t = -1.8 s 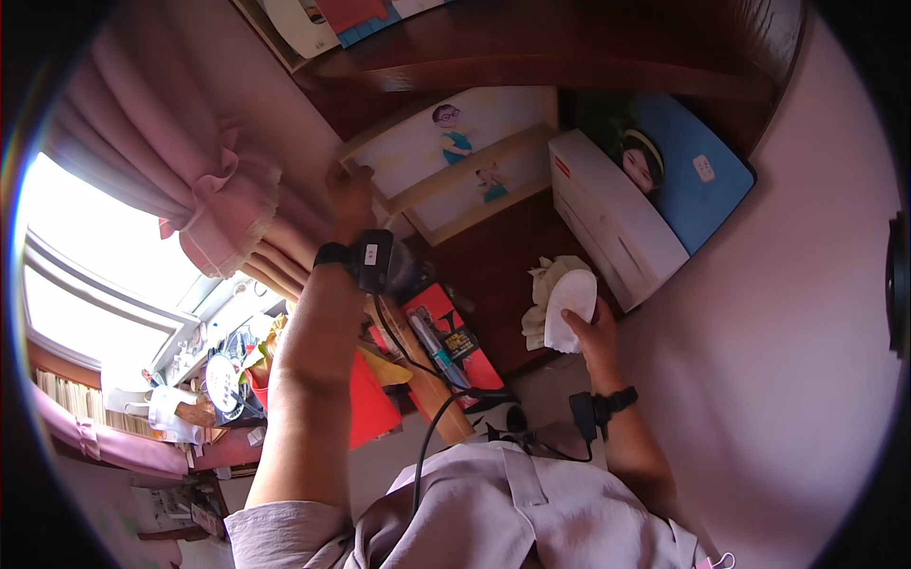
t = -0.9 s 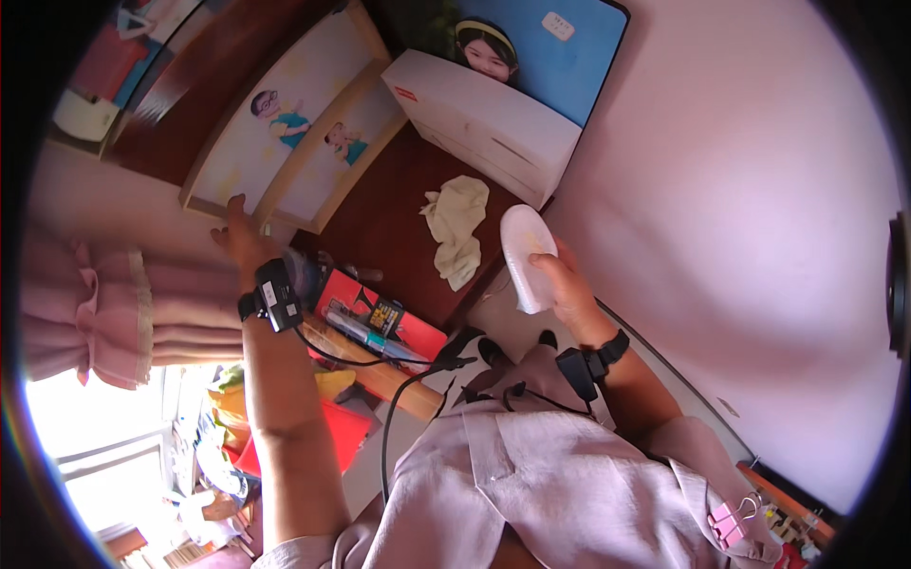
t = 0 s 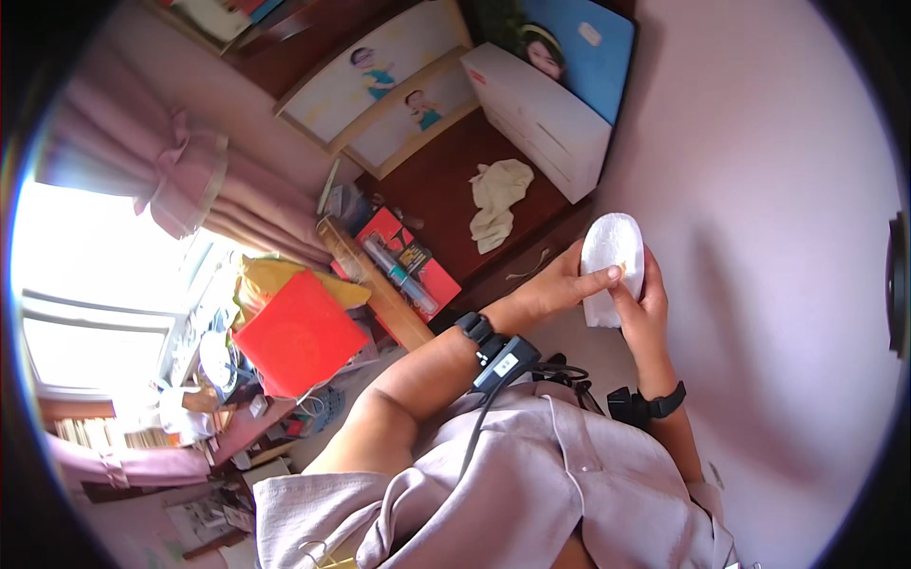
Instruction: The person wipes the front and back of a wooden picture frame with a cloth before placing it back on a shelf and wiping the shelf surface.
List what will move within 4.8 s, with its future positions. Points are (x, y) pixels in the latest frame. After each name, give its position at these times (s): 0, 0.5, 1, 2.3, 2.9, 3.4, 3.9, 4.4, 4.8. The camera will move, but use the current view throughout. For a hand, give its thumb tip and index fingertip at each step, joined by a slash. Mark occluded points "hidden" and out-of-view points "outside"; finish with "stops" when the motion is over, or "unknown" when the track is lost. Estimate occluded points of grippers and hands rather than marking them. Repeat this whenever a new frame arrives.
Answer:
white oval plastic packet: (612, 267) (520, 249) (529, 253) (225, 358) (221, 358) (228, 359) (220, 365) stops
left hand: (618, 273)/(615, 249) (519, 236)/(523, 238) (536, 263)/(535, 242) (250, 374)/(233, 342) (232, 354)/(225, 352) (236, 356)/(223, 360) (213, 368)/(213, 365) (222, 376)/(221, 373) (218, 373)/(219, 374)
right hand: (603, 272)/(622, 241) (544, 271)/(556, 238) (539, 280)/(550, 255) (371, 331)/(380, 273) (370, 306)/(377, 285) (375, 306)/(377, 291) (391, 288)/(391, 279) (388, 300)/(388, 293) (392, 304)/(392, 297)

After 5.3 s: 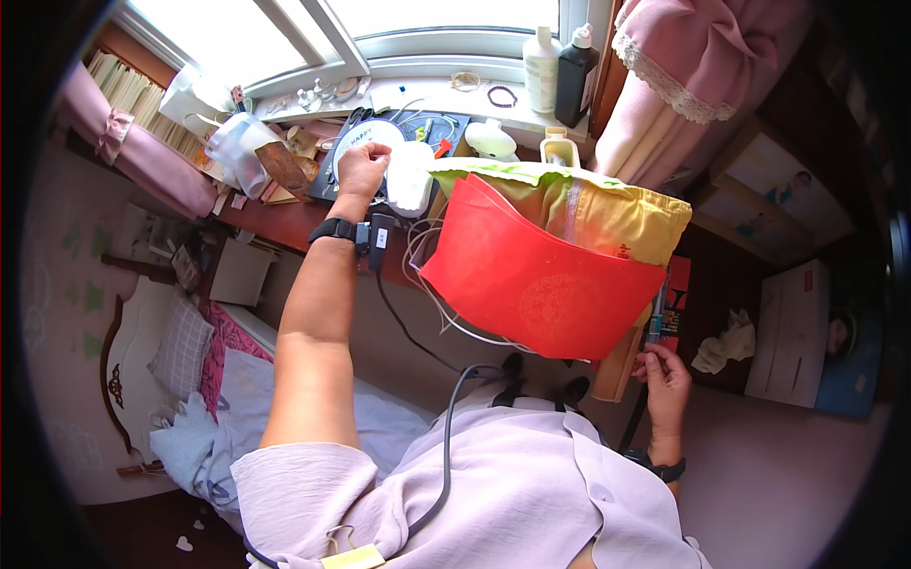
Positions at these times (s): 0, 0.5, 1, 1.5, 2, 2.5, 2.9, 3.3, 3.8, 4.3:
pale yellow cloth: (727, 343) (727, 343) (727, 343) (727, 343) (727, 343) (727, 343) (727, 343) (729, 340) (694, 350) (721, 399)
large wooden picture frame with photo of child in glasses: (787, 189) (787, 189) (787, 189) (787, 189) (764, 176) (747, 167) (755, 184) (760, 252) (749, 339) (715, 360)
left hand: (389, 157)/(388, 153) (398, 156)/(400, 149) (346, 122)/(345, 103) (805, 337)/(802, 299) (723, 141)/(700, 99) (698, 110)/(687, 94) (719, 133)/(715, 116) (720, 224)/(717, 203) (671, 346)/(667, 311) (656, 373)/(644, 342)
right hand: (649, 356)/(646, 346) (645, 356)/(643, 347) (642, 353)/(641, 345) (726, 369)/(724, 361) (740, 402)/(738, 393) (733, 401)/(730, 394) (724, 385)/(720, 379) (718, 363)/(728, 348) (699, 337)/(714, 315) (734, 400)/(738, 375)

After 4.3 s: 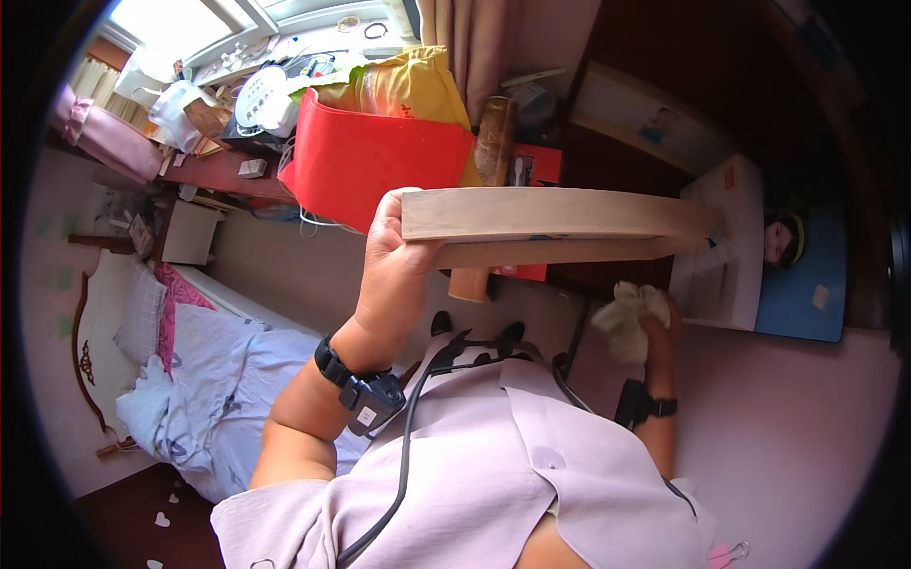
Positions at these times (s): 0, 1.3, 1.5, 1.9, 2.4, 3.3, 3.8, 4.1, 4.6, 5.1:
pale yellow cloth: (629, 319) (667, 343) (706, 423) (543, 344) (636, 424) (603, 458) (621, 478) (623, 466) (734, 483) (659, 437)
large wooden picture frame with photo of child in glasses: (558, 230) (558, 294) (561, 325) (594, 369) (601, 399) (584, 414) (579, 363) (579, 360) (578, 371) (578, 361)
left hand: (448, 229)/(431, 195) (457, 257)/(458, 217) (447, 268)/(463, 223) (482, 306)/(496, 269) (518, 368)/(524, 335) (542, 396)/(564, 368) (561, 419)/(575, 382) (564, 379)/(568, 367) (567, 378)/(569, 366) (570, 366)/(568, 367)
right hand: (644, 318)/(651, 292) (685, 391)/(734, 339) (710, 459)/(763, 426) (506, 386)/(523, 347) (621, 452)/(640, 437) (598, 466)/(629, 447) (606, 471)/(655, 462) (607, 461)/(664, 443) (769, 512)/(795, 483) (637, 459)/(682, 420)

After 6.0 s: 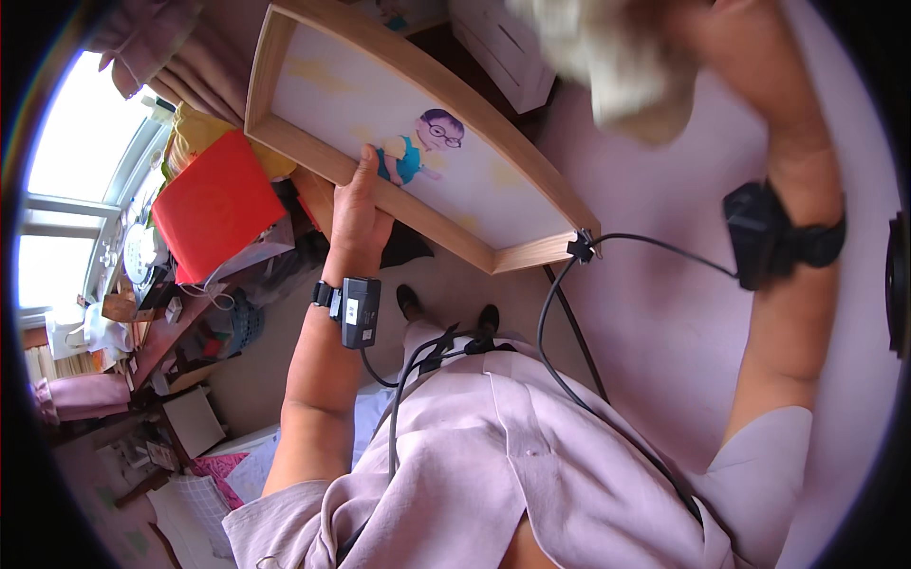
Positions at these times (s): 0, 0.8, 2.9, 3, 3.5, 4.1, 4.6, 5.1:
pale yellow cloth: (619, 60) (699, 166) (577, 130) (576, 130) (543, 257) (600, 281) (601, 281) (591, 291)
large wooden picture frame with photo of child in glasses: (413, 149) (391, 146) (384, 159) (381, 157) (381, 96) (434, 95) (459, 92) (480, 96)
left hand: (362, 153)/(371, 145) (338, 148)/(357, 133) (324, 162)/(353, 148) (325, 160)/(353, 147) (301, 124)/(330, 136) (345, 112)/(384, 91) (330, 84)/(380, 69) (355, 132)/(415, 108)
right hand: (596, 75)/(526, 34) (704, 136)/(714, 86) (598, 160)/(616, 97) (576, 161)/(590, 96) (570, 252)/(564, 214) (592, 194)/(608, 172) (619, 207)/(598, 157) (607, 236)/(608, 165)

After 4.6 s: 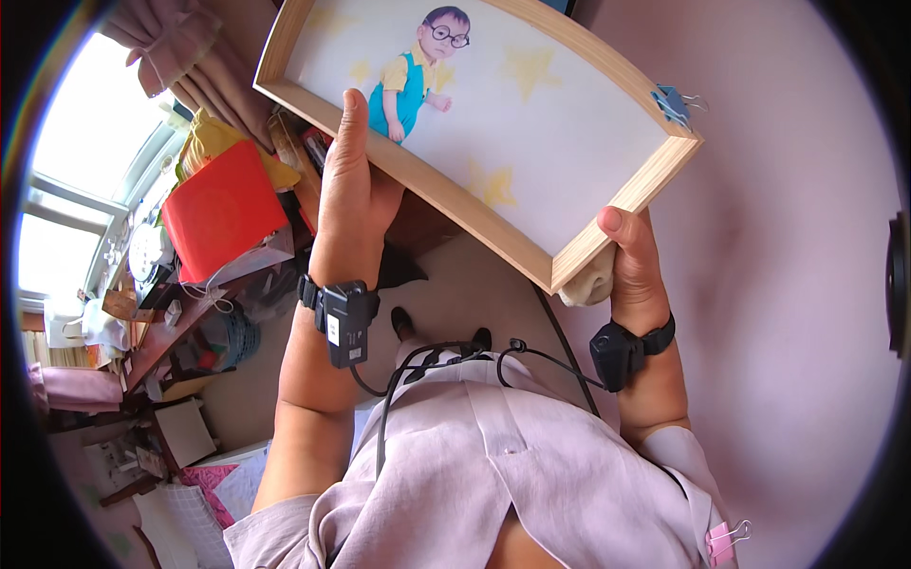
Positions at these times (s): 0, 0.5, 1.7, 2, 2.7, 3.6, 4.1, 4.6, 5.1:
pale yellow cloth: (588, 280) (580, 291) (498, 294) (503, 296) (403, 279) (251, 351) (254, 361) (213, 439) (158, 362)
large wooden picture frame with photo of child in glasses: (463, 107) (481, 112) (367, 153) (382, 143) hidden hidden (164, 351) (186, 316) (194, 264)
left hand: (351, 93)/(394, 85) (370, 138)/(422, 123) (388, 304)/(425, 246) (494, 330)/(506, 291) (424, 324)/(376, 220) (276, 356)/(242, 338) (277, 371)/(253, 358) (225, 429)/(199, 456) (175, 387)/(150, 361)
right hand: (602, 207)/(586, 168) (592, 236)/(595, 176) (487, 244)/(478, 199) (504, 237)/(501, 215) unknown

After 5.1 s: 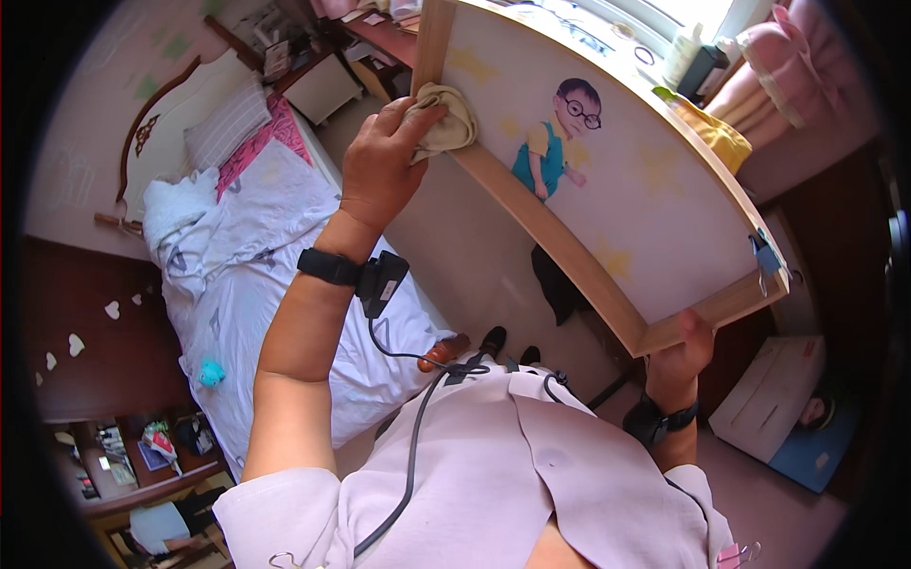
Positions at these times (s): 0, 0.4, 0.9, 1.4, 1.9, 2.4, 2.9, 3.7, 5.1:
pale yellow cloth: (443, 121) (594, 229) (606, 291) (653, 290) (661, 305) (569, 132) (510, 82) (611, 122) (617, 106)
large wooden picture frame with photo of child in glasses: (591, 171) (630, 178) (661, 180) (680, 184) (679, 178) (673, 201) (689, 218) (702, 235) (736, 244)
left hand: (415, 151)/(442, 111) (561, 264)/(606, 245) (578, 293)/(620, 270) (615, 324)/(657, 319) (619, 323)/(662, 334) (535, 144)/(574, 137) (504, 80)/(503, 80) (606, 113)/(595, 95) (615, 72)/(662, 84)
right hand: (690, 321)/(686, 275) (685, 307)/(704, 260) (704, 295)/(720, 253) (697, 296)/(715, 262) (699, 306)/(715, 271) (728, 366)/(727, 325) (704, 378)/(736, 345) (703, 395)/(742, 366) (750, 405)/(754, 362)

